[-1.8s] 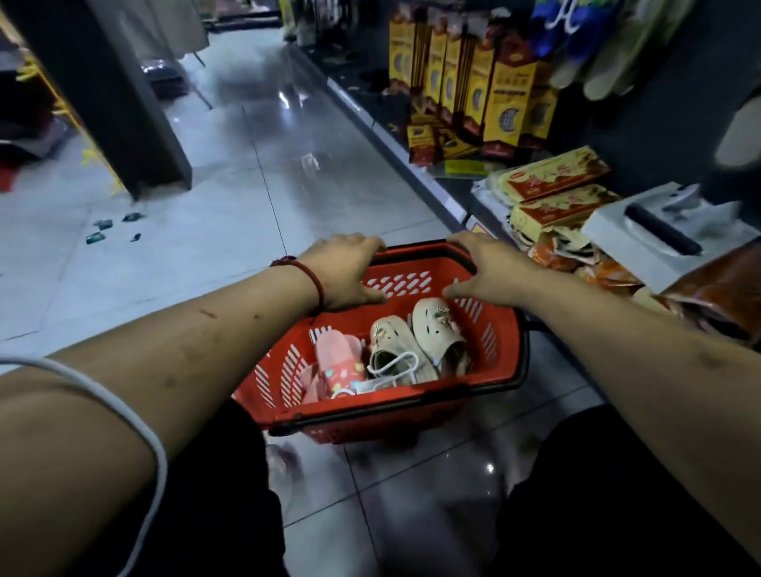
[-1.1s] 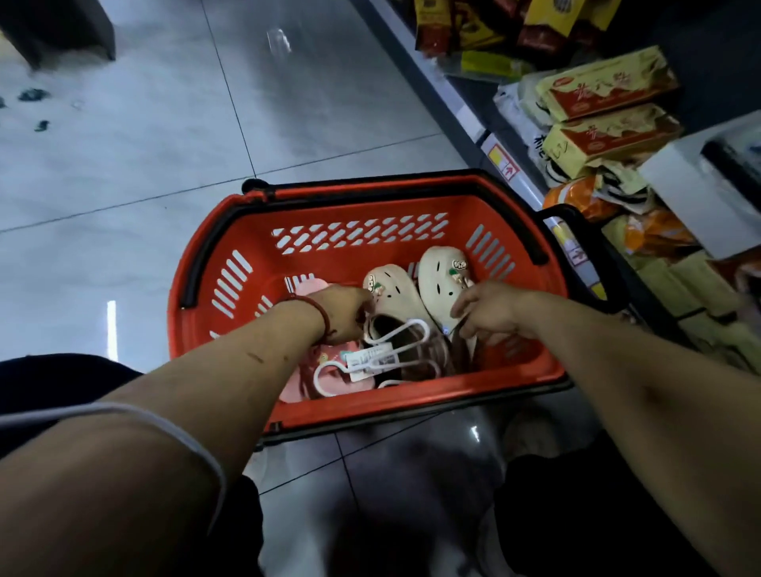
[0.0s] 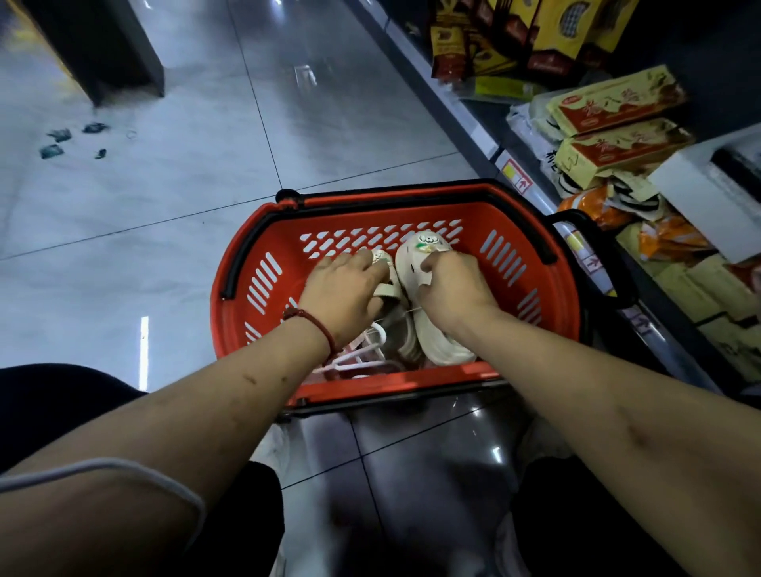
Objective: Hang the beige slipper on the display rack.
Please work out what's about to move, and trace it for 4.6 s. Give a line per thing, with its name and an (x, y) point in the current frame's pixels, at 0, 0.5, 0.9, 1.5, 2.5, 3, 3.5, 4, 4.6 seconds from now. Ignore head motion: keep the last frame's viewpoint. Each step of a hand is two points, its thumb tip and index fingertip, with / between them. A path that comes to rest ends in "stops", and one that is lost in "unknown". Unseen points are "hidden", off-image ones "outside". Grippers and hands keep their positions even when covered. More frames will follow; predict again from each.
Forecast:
beige clog with charms: (390, 297) (369, 322) (365, 321) (363, 324) (352, 320) stops
beige clog with charms: (430, 297) (426, 323) (422, 320) (418, 321) (421, 337) (420, 336) (412, 332) stops
white plastic shoe hanger: (354, 355) (354, 355) (354, 355) (354, 355) (343, 366) (337, 371) (319, 336) (382, 240) (359, 270)
left hand: (375, 294)/(379, 271) (351, 285)/(357, 282) (351, 290)/(354, 288) (355, 290)/(340, 295) (310, 389)/(315, 389) (333, 363)/(333, 371) (345, 269)/(331, 295) (347, 241)/(331, 232) (359, 216)/(359, 228)
right hand: (432, 283)/(428, 271) (411, 315)/(403, 284) (408, 304)/(402, 273) (403, 302)/(410, 278) (398, 326)/(395, 311) (399, 320)/(395, 300) (362, 243)/(354, 283) (418, 235)/(412, 242) (386, 277)/(404, 250)

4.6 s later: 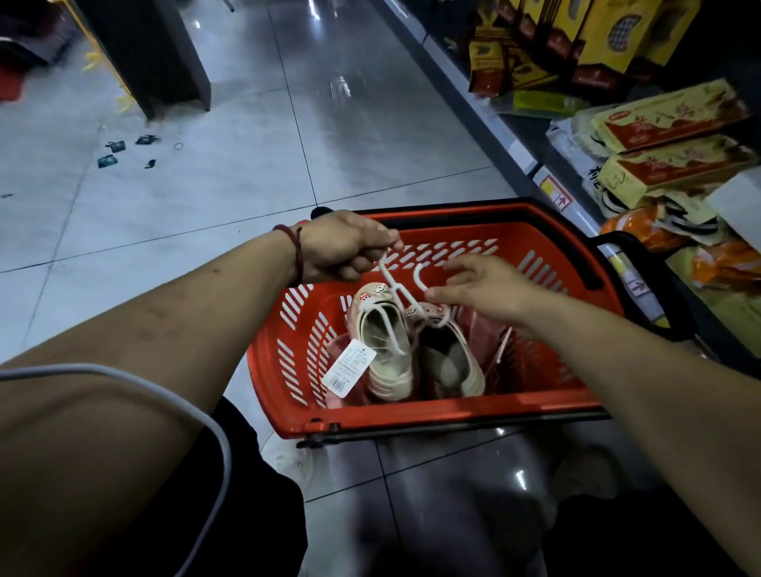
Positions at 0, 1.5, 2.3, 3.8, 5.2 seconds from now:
beige clog with charms: (383, 339) (391, 306) (387, 283) (356, 285) (329, 306)
white plastic shoe hanger: (402, 297) (425, 294) (434, 263) (397, 261) (379, 274)
left hand: (397, 236)/(397, 248) (372, 302)/(373, 272) (379, 317)/(370, 276) (385, 177)/(387, 201) (357, 190)/(363, 218)
right hand: (422, 299)/(440, 270) (430, 277)/(430, 294) (436, 261)/(435, 249) (458, 300)/(450, 281) (460, 327)/(453, 329)

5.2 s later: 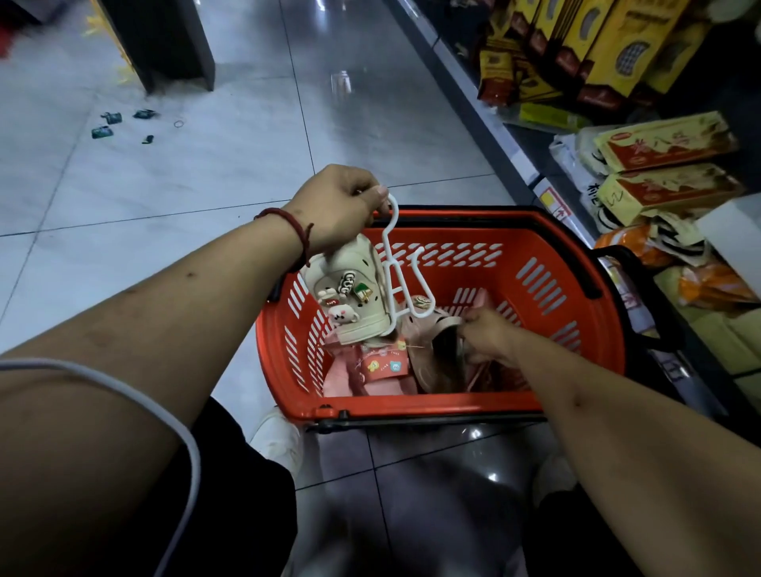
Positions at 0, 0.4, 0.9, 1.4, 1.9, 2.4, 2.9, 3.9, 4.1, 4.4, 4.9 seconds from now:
beige clog with charms: (351, 295) (353, 285) (353, 280) (354, 278) (346, 276) (357, 320) (341, 300) (343, 212) (468, 148) (740, 21) outside
beige clog with charms: (435, 347) (433, 347) (433, 347) (434, 344) (429, 327) (461, 277) (451, 259) (654, 199) hidden hidden hidden
white plastic shoe hanger: (396, 268) (393, 253) (392, 250) (398, 250) (392, 260) (423, 313) (395, 282) (550, 214) hidden hidden hidden
left hand: (384, 184)/(387, 212) (386, 177)/(387, 204) (386, 176)/(388, 201) (393, 177)/(394, 201) (395, 180)/(391, 208) (409, 186)/(408, 222) (373, 143)/(380, 186) outside/(516, 13) unknown
right hand: (461, 326)/(454, 328) (447, 314)/(445, 324) (441, 306)/(447, 315) (434, 317)/(431, 337) (442, 330)/(442, 329) (469, 286)/(479, 259) (459, 290)/(483, 247) (466, 222)/(484, 255) (550, 150)/(564, 212) outside unknown

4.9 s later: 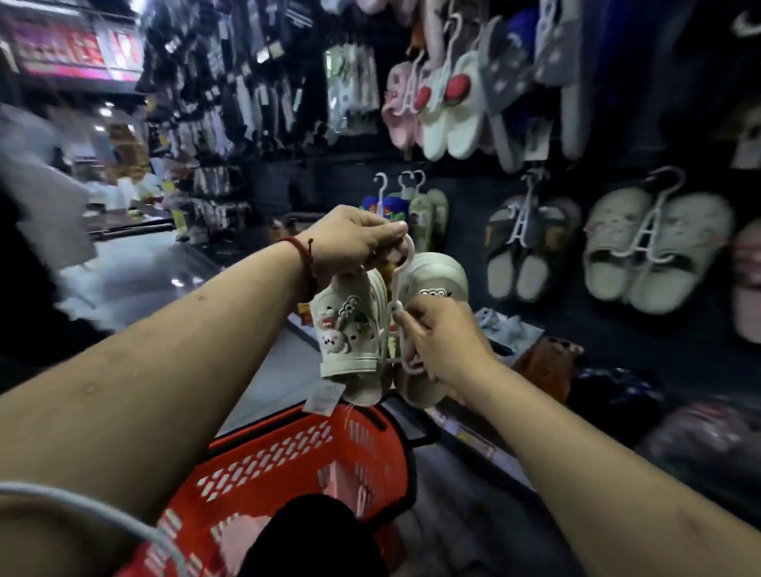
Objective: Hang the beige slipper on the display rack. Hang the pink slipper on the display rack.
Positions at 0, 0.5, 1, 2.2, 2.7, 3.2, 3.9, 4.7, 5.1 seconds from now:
beige clog with charms: (353, 333) (531, 317) (581, 282) (597, 258) (599, 250) (599, 250) hidden hidden hidden
beige clog with charms: (428, 321) (612, 315) (660, 274) (659, 255) (666, 229) (635, 271) hidden hidden hidden
white plastic shoe hanger: (397, 312) (582, 282) (626, 242) (639, 218) (633, 216) (606, 250) hidden hidden hidden
pink slipper with cartoon strap: (244, 538) (244, 538) (244, 538) (244, 538) (244, 538) (244, 538) (244, 538) (251, 531) outside
left hand: (405, 225)/(406, 252) (562, 279)/(566, 285) (625, 261)/(610, 280) (627, 224)/(619, 233) (579, 274)/(568, 256) (411, 361)/(395, 315) (248, 481)/(235, 436) (242, 569)/(234, 528) outside/(247, 575)
right hand: (395, 305)/(410, 332) (580, 281)/(591, 305) (632, 252)/(638, 272) (640, 220)/(642, 230) (614, 252)/(627, 235) (421, 341)/(433, 298) (293, 487)/(297, 437) (311, 549)/(320, 519) outside/(334, 561)

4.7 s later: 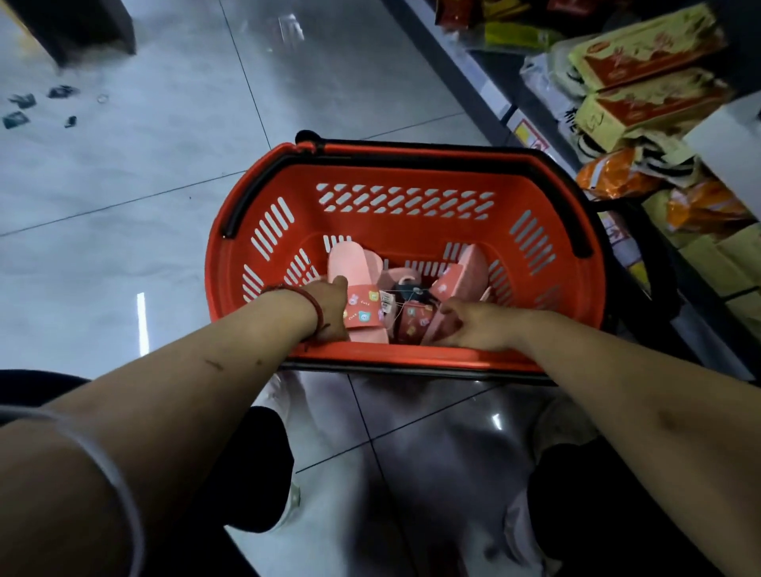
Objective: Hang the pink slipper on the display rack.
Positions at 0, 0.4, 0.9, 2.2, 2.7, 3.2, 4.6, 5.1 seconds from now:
white plastic shoe hanger: (482, 297) (482, 297) (468, 339) (460, 293) (434, 279) (393, 270) (382, 304) (391, 240)
pink slipper with cartoon strap: (360, 300) (361, 359) (361, 358) (359, 313) (407, 293) (406, 279) (429, 353) (418, 308)
left hand: (347, 335)/(337, 284) (363, 395)/(348, 334) (351, 379)/(344, 341) (341, 300)/(340, 312) (425, 334)/(426, 320) (430, 324)/(410, 286) (380, 322)/(392, 308) (427, 290)/(434, 263)
right hand: (431, 347)/(440, 311) (454, 397)/(449, 360) (488, 379)/(473, 347) (482, 283)/(495, 278) (459, 263)/(468, 280) (433, 259)/(424, 262) (387, 309)/(365, 302) (401, 245)/(390, 244)

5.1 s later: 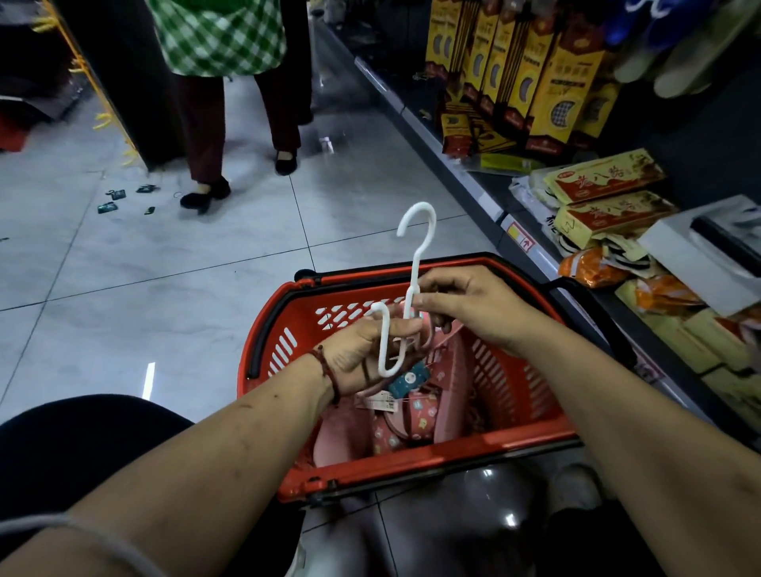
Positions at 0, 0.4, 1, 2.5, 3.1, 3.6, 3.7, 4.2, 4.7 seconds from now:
white plastic shoe hanger: (408, 297) (471, 280) (457, 334) (466, 269) (469, 280) (474, 307) (479, 304) (455, 329) (473, 308)
pink slipper with cartoon strap: (426, 335) (411, 316) (418, 304) (427, 298) (419, 297) (399, 276) (405, 281) (412, 294) (422, 306)
left hand: (432, 327)/(437, 314) (395, 301)/(409, 315) (407, 304)/(408, 299) (391, 314)/(390, 319) (402, 305)/(404, 264) (379, 280)/(380, 239) (384, 287)/(384, 246) (399, 300)/(390, 269) (407, 308)/(400, 276)
right hand: (414, 300)/(407, 300) (474, 275)/(471, 282) (449, 320)/(449, 329) (469, 264)/(461, 273) (469, 274)/(462, 284) (466, 291)/(464, 306) (473, 289)/(472, 304) (448, 315)/(456, 331) (463, 315)/(470, 315)

